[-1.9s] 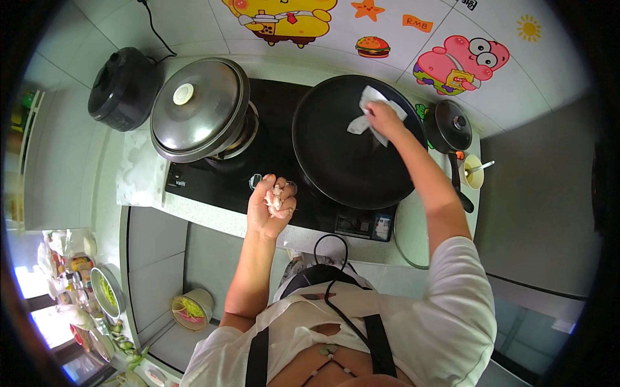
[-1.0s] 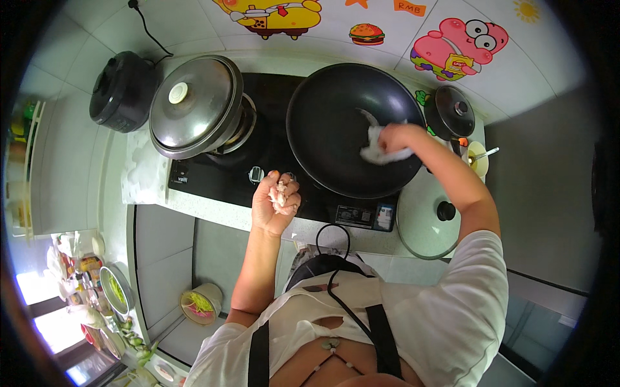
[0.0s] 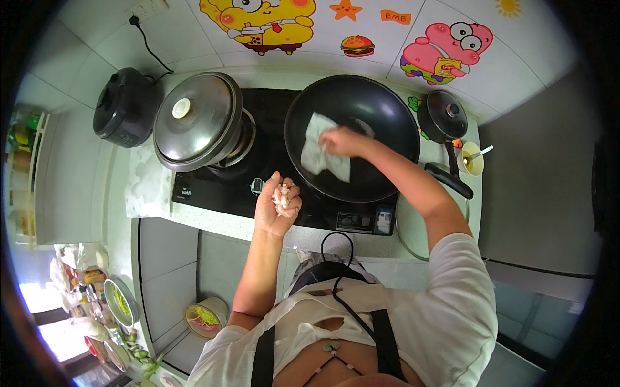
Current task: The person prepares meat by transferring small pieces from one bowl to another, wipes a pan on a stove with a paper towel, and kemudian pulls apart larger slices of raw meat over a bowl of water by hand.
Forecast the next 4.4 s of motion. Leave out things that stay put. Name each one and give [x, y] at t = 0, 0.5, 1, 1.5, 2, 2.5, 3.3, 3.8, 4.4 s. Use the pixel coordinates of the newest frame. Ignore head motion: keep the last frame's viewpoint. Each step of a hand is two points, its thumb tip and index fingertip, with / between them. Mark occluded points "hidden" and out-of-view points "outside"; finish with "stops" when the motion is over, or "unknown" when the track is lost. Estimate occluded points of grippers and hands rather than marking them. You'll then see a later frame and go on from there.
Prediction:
white paper towel: [323, 148] [313, 156] [427, 167] [430, 177] [392, 167] [209, 284] [147, 335] [137, 344] [146, 372]
clump of pale fatty meat: [283, 198] [280, 200] [325, 150] [356, 140] [356, 140] [356, 140] hidden hidden hidden
left hand: [275, 173]/[276, 189] [268, 179]/[273, 193] [323, 149]/[321, 136] [347, 141]/[347, 136] [280, 209]/[281, 205] [199, 354]/[195, 352] outside outside outside
right hand: [329, 151]/[325, 145] [313, 156]/[314, 156] [430, 168]/[426, 169] [438, 175]/[435, 176] [386, 167]/[375, 150] [191, 287]/[185, 286] [143, 339]/[140, 335] [133, 343]/[132, 341] [143, 367]/[142, 369]

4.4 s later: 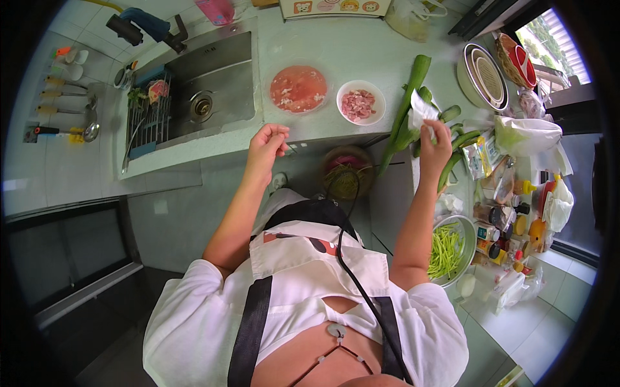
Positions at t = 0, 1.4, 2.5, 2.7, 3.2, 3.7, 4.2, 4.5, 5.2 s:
white paper towel: [420, 112] [417, 96] stops
long strip of raw meat: hidden hidden [296, 105] [296, 101] [302, 79] [291, 80] [301, 84] [301, 83] [296, 82]
left hand: [283, 135]/[286, 131] [298, 110]/[299, 110] [262, 82]/[270, 75] [259, 79]/[267, 74] [272, 71]/[284, 72] [281, 72]/[294, 76] [294, 80]/[299, 75] [293, 76]/[299, 74] [296, 85]/[299, 72]
right hand: [425, 130]/[429, 122] [358, 87]/[356, 81] [299, 109]/[296, 100] [295, 106]/[293, 101] [307, 74]/[304, 75] [297, 77]/[295, 72] [314, 88]/[311, 82] [309, 89]/[308, 86] [308, 85]/[307, 88]

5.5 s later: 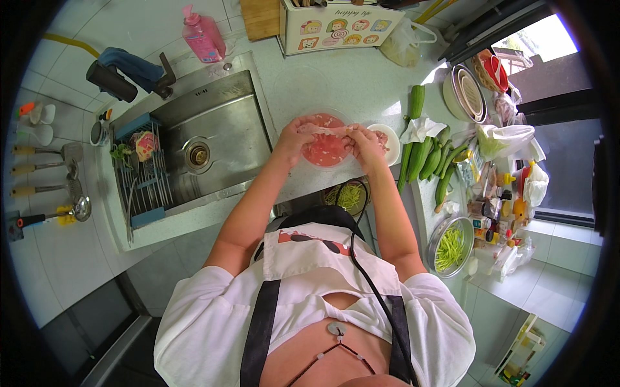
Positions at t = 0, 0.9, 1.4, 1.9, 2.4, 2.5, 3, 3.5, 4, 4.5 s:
long strip of raw meat: [325, 130] [321, 129] [331, 129] [334, 130] [327, 136] [348, 140] [346, 137] [338, 127] [370, 129] [376, 137]
left hand: [315, 138]/[315, 121] [302, 116]/[316, 121] [318, 131]/[322, 126] [322, 137]/[325, 135] [312, 134]/[314, 131] [302, 133]/[304, 131] [284, 132]/[290, 127] [277, 135]/[273, 135] [270, 135]/[269, 132] [274, 137]/[275, 132]
right hand: [349, 131]/[346, 131] [336, 144]/[336, 136] [343, 131]/[339, 131] [351, 125]/[344, 125] [345, 124]/[343, 126] [352, 121]/[351, 125] [352, 115]/[351, 129] [338, 119]/[333, 124] [365, 122]/[365, 123] [379, 133]/[378, 129]

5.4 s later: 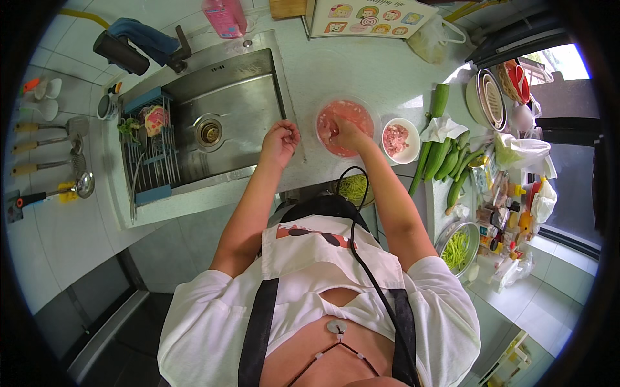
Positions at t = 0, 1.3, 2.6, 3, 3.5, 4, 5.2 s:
small slice of raw meat: hidden [353, 123] [352, 122] [350, 123] [347, 124] [326, 121] [348, 115]
left hand: [290, 132]/[287, 124] [333, 127]/[337, 122] [347, 127]/[350, 119] [349, 126]/[348, 123] [342, 123]/[342, 120] [325, 107]/[326, 111] [345, 120]/[351, 116]
right hand: [330, 138]/[330, 122] [355, 126]/[357, 120] [358, 126]/[361, 125] [356, 125]/[359, 125] [353, 126]/[355, 129] [399, 134]/[398, 131] [361, 123]/[360, 118]

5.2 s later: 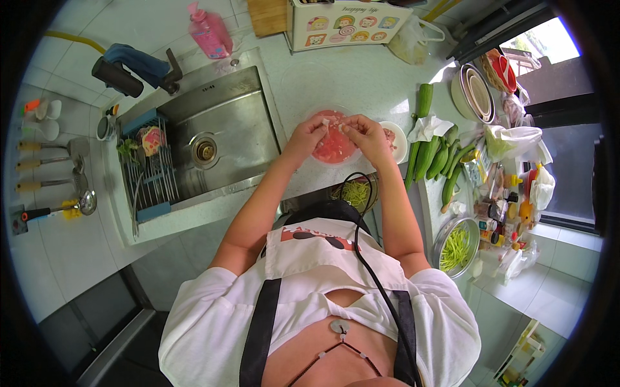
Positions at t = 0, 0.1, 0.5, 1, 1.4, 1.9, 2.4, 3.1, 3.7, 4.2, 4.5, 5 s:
small slice of raw meat: [331, 123] [332, 125] [336, 130] [336, 131] [336, 131] [359, 127] [354, 131] [347, 135] [380, 134] hidden hidden hidden
left hand: [329, 128]/[335, 124] [334, 136]/[339, 128] [340, 137]/[342, 137] [335, 137]/[333, 136] [331, 135]/[328, 131] [307, 121]/[307, 123] [296, 118]/[302, 123] [291, 126]/[290, 122] [276, 124]/[276, 126] [281, 124]/[284, 122] [275, 125]/[280, 124] [264, 128]/[271, 125]
right hand: [345, 129]/[344, 125] [343, 129]/[342, 126] [345, 131]/[347, 126] [341, 134]/[343, 132] [339, 133]/[340, 135] [357, 123]/[355, 123] [352, 127]/[349, 126] [345, 137]/[345, 134] [377, 135]/[379, 130] [361, 138]/[361, 132] [332, 135]/[336, 130] [314, 141]/[315, 130]

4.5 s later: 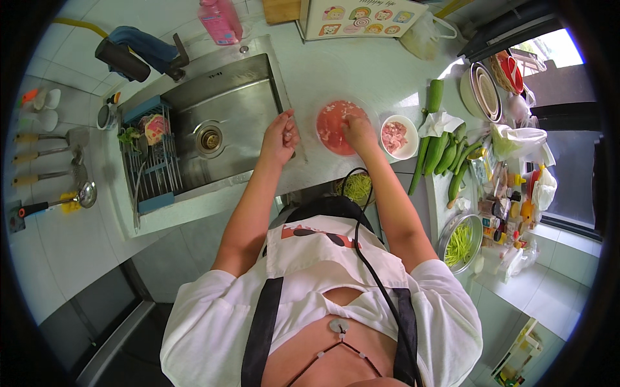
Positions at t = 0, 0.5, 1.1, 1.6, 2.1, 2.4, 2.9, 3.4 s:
pink slice of raw meat: hidden hidden [343, 132] [357, 131] [356, 120] [358, 117] [361, 116] [353, 114]
left hand: [286, 114]/[292, 113] [276, 117]/[282, 114] [291, 115]/[298, 110] [293, 116]/[299, 111] [293, 117]/[299, 112] [290, 118]/[296, 112] [319, 117]/[324, 113] [344, 121]/[347, 115]
right hand: [343, 126]/[346, 122] [325, 132]/[326, 120] [347, 118]/[339, 113] [359, 111]/[352, 109] [353, 113]/[351, 120] [355, 105]/[354, 115] [358, 98]/[356, 110] [355, 95]/[354, 108]

